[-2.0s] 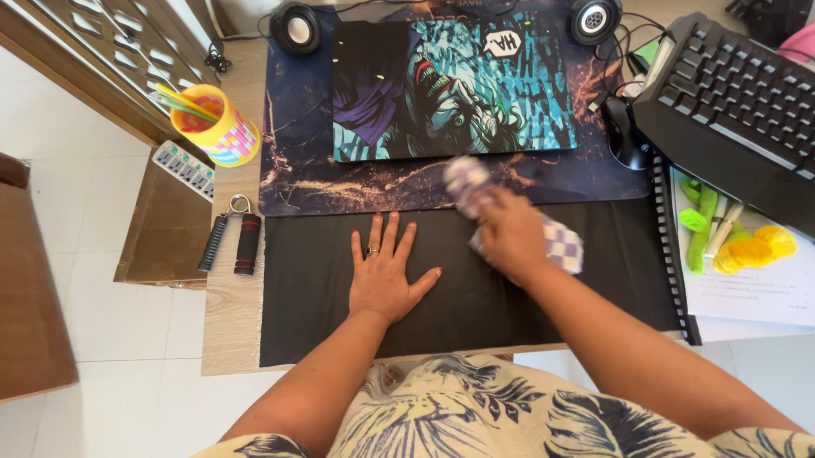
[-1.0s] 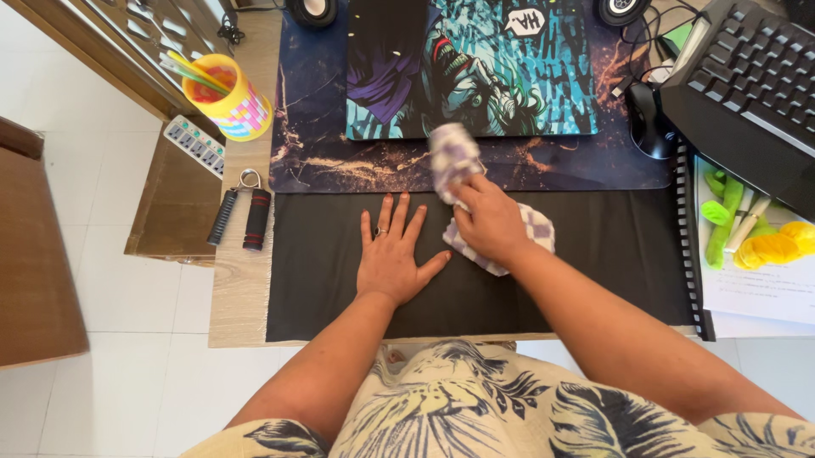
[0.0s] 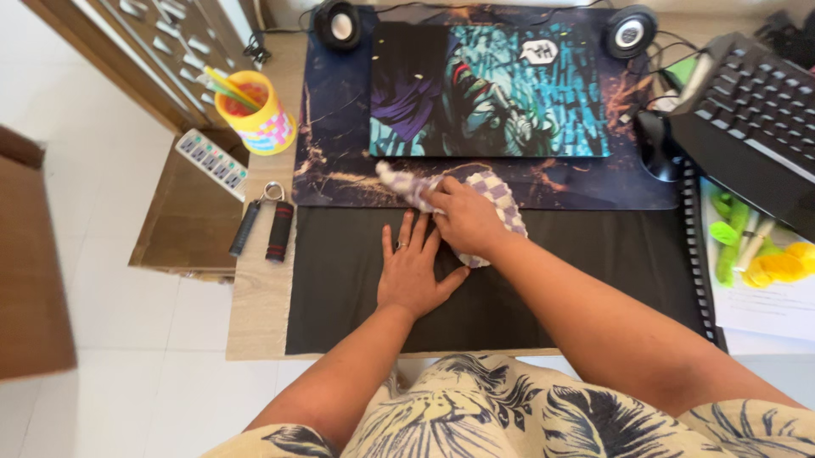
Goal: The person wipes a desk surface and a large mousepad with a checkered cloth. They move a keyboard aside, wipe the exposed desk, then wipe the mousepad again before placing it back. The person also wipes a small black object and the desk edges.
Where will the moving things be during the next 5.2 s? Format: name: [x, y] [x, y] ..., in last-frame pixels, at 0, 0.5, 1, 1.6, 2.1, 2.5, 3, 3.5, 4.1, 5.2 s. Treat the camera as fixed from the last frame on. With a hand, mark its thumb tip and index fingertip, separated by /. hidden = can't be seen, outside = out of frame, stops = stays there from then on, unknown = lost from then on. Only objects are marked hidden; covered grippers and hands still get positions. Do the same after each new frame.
purple and white checkered cloth: [469, 198] [502, 193] [437, 179] [415, 174] [393, 177] [451, 185] [608, 251] [618, 250] [621, 245] [613, 249]
large dark marbled mousepad: [486, 112] [486, 112] [486, 112] [486, 112] [486, 112] [486, 112] [486, 112] [486, 112] [489, 97] [489, 77]
left hand: [467, 272]/[439, 220] [467, 270]/[440, 222] [463, 272]/[434, 224] [459, 273]/[432, 226] [460, 265]/[436, 216] [461, 259]/[434, 214] [459, 244]/[434, 208] [436, 191]/[443, 189] [449, 192]/[453, 189] [466, 123]/[468, 130]
right hand: [439, 215]/[422, 194] [485, 197]/[477, 184] [411, 192]/[390, 181] [383, 195]/[357, 187] [376, 195]/[345, 196] [446, 196]/[422, 202] [604, 246]/[580, 239] [610, 245]/[590, 236] [609, 240]/[590, 233] [617, 234]/[598, 226]

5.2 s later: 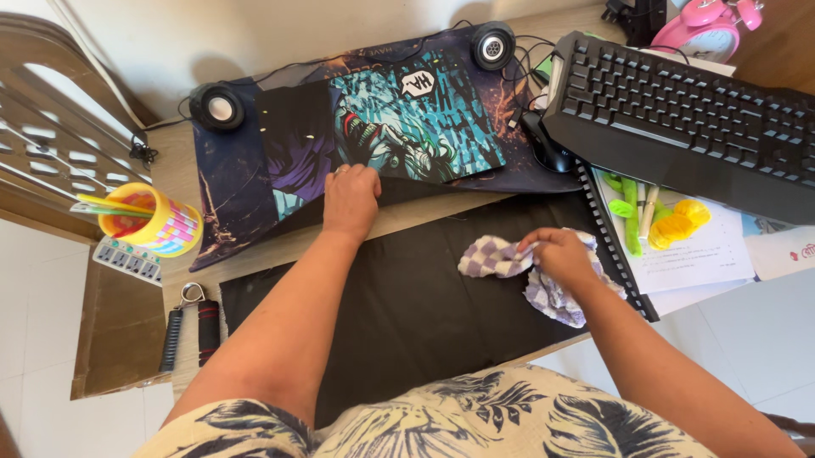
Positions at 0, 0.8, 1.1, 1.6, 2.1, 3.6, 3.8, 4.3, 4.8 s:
purple and white checkered cloth: [541, 270] [527, 199] [514, 198] [455, 184] [443, 187] [385, 230] [385, 226] [320, 233] [306, 261]
large dark marbled mousepad: [376, 142] [377, 136] [380, 133] [384, 137] [383, 140] [385, 146] [383, 143] [393, 147] [390, 149]
left hand: [370, 185]/[373, 192] [371, 175]/[375, 183] [369, 179]/[377, 183] [364, 176]/[374, 179] [367, 194]/[350, 186] [294, 270]/[276, 223] [255, 247]/[246, 244] [259, 203]/[247, 207] [251, 201]/[250, 200]
right hand: [540, 254]/[522, 250] [558, 155]/[576, 160] [530, 168]/[553, 172] [435, 177]/[447, 155] [416, 181]/[428, 156] [381, 196]/[398, 175] [386, 196]/[401, 176] [316, 225]/[322, 197] [321, 238]/[305, 219]

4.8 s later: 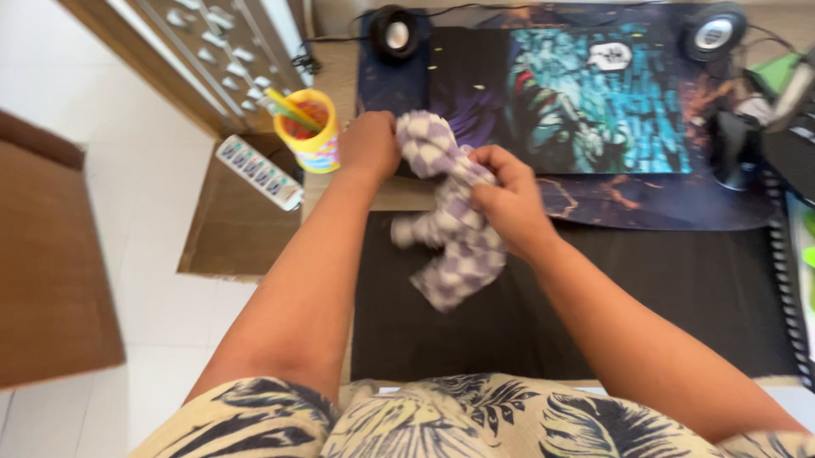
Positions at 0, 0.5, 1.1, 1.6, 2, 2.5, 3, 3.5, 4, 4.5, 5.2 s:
purple and white checkered cloth: [452, 214] [524, 257] [701, 284] [708, 290] [695, 315] [652, 333] [538, 364] [335, 411] [202, 403] outside [58, 443]
black sheet with green printed back: [560, 303] [560, 303] [560, 303] [560, 303] [563, 339] [528, 367] [480, 385] [336, 420] [233, 449] outside outside
large dark marbled mousepad: [554, 117] [556, 115] [560, 112] [568, 121] [560, 134] stops
left hand: [395, 136]/[394, 134] [405, 116]/[394, 120] [409, 130]/[403, 130] [429, 239]/[393, 222] [431, 295]/[396, 239] [406, 317]/[392, 293] [365, 318]/[355, 297] [236, 396]/[237, 361] outside outside outside
right hand: [476, 194]/[464, 169] [488, 276]/[470, 262] [631, 222]/[653, 213] [617, 244]/[650, 224] [615, 261]/[639, 235] [603, 298]/[608, 280] [501, 333]/[502, 312] [307, 421]/[289, 401] [168, 415]/[167, 392] outside outside

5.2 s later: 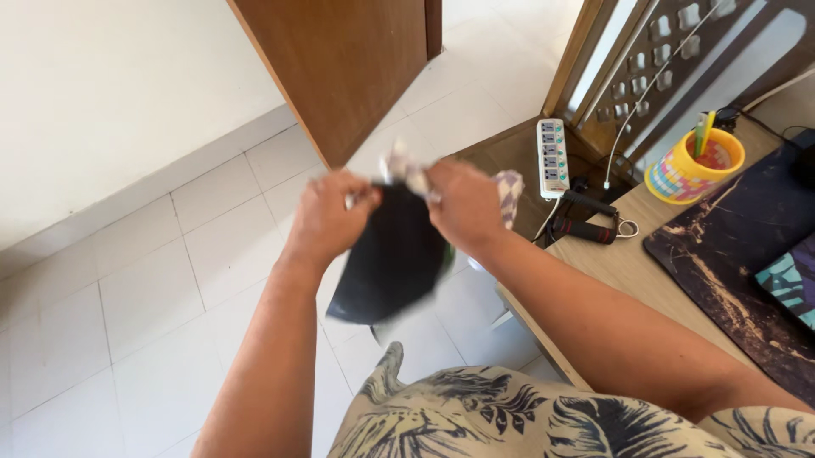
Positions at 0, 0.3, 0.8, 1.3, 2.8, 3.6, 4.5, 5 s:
purple and white checkered cloth: [458, 197] [507, 298] [628, 324] outside outside outside outside outside
black sheet with green printed back: [392, 254] [411, 242] [531, 306] [663, 330] outside stops
large dark marbled mousepad: [758, 261] [758, 261] [758, 261] [758, 261] [758, 261] [758, 261] [758, 261] outside
left hand: [373, 194]/[368, 192] [414, 247]/[406, 240] [517, 287]/[532, 250] [612, 275]/[612, 252] [757, 400]/[758, 378] [751, 422]/[777, 389] [811, 437]/[761, 382] outside
right hand: [436, 198]/[427, 185] [454, 271]/[456, 253] [578, 282]/[572, 269] outside outside outside outside outside

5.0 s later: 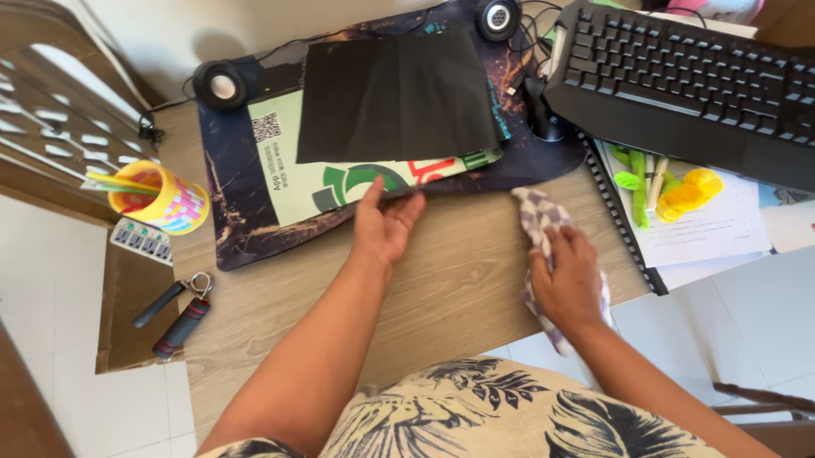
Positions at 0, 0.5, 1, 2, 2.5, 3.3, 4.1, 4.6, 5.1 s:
purple and white checkered cloth: [558, 261] [575, 230] [502, 229] [389, 256] [354, 253] [292, 248] [242, 428] [312, 303] [301, 389]
black and red hand gripper: [176, 314] [176, 314] [176, 314] [176, 314] [176, 314] [97, 311] [134, 292] [201, 266] [215, 258]
left hand: [377, 179]/[390, 182] [356, 147]/[373, 164] [370, 151]/[389, 170] [253, 210]/[248, 202] [243, 291]/[184, 242] [149, 289]/[128, 300] [173, 275]/[160, 287] [242, 258]/[186, 270] [254, 255]/[198, 262]
right hand: [537, 256]/[548, 233] [532, 192]/[573, 170] [437, 195]/[485, 174] [319, 254]/[360, 216] [295, 267]/[306, 236] [249, 274]/[251, 233] [210, 421]/[202, 424] [282, 359]/[266, 321] [302, 372]/[285, 376]

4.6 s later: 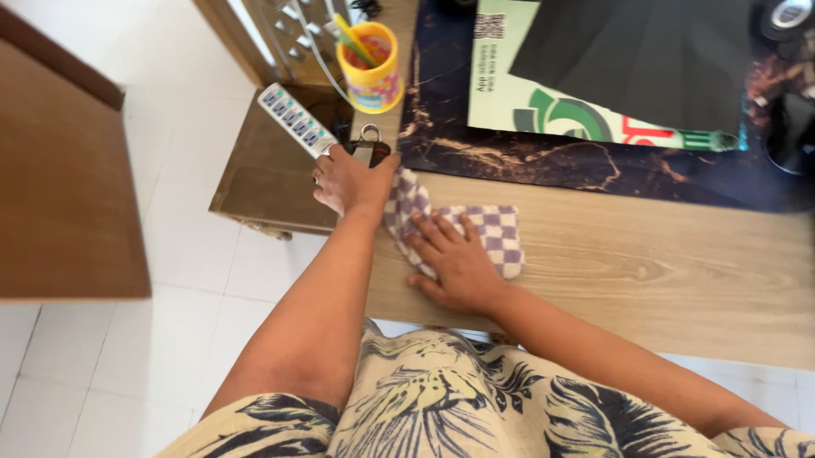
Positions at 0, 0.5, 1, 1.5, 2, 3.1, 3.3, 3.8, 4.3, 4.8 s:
purple and white checkered cloth: [458, 232] [426, 309] [520, 252] [715, 304] [648, 255] [766, 319] [770, 349] [779, 327] [737, 276] [646, 256]
left hand: [396, 160]/[337, 150] [405, 162]/[349, 148] [465, 191]/[455, 145] [523, 213]/[513, 170] [560, 255]/[554, 200] [564, 252]/[557, 198] [565, 256]/[557, 199] [561, 254]/[554, 200] [561, 243]/[552, 198] [553, 238]/[545, 198]
right hand: [409, 273]/[407, 231] [433, 294]/[413, 290] [445, 279]/[436, 244] [663, 267]/[693, 240] [615, 239]/[623, 231] [764, 294]/[800, 283] [762, 336]/[791, 324] outside [675, 253]/[708, 223] [738, 234]/[728, 201]

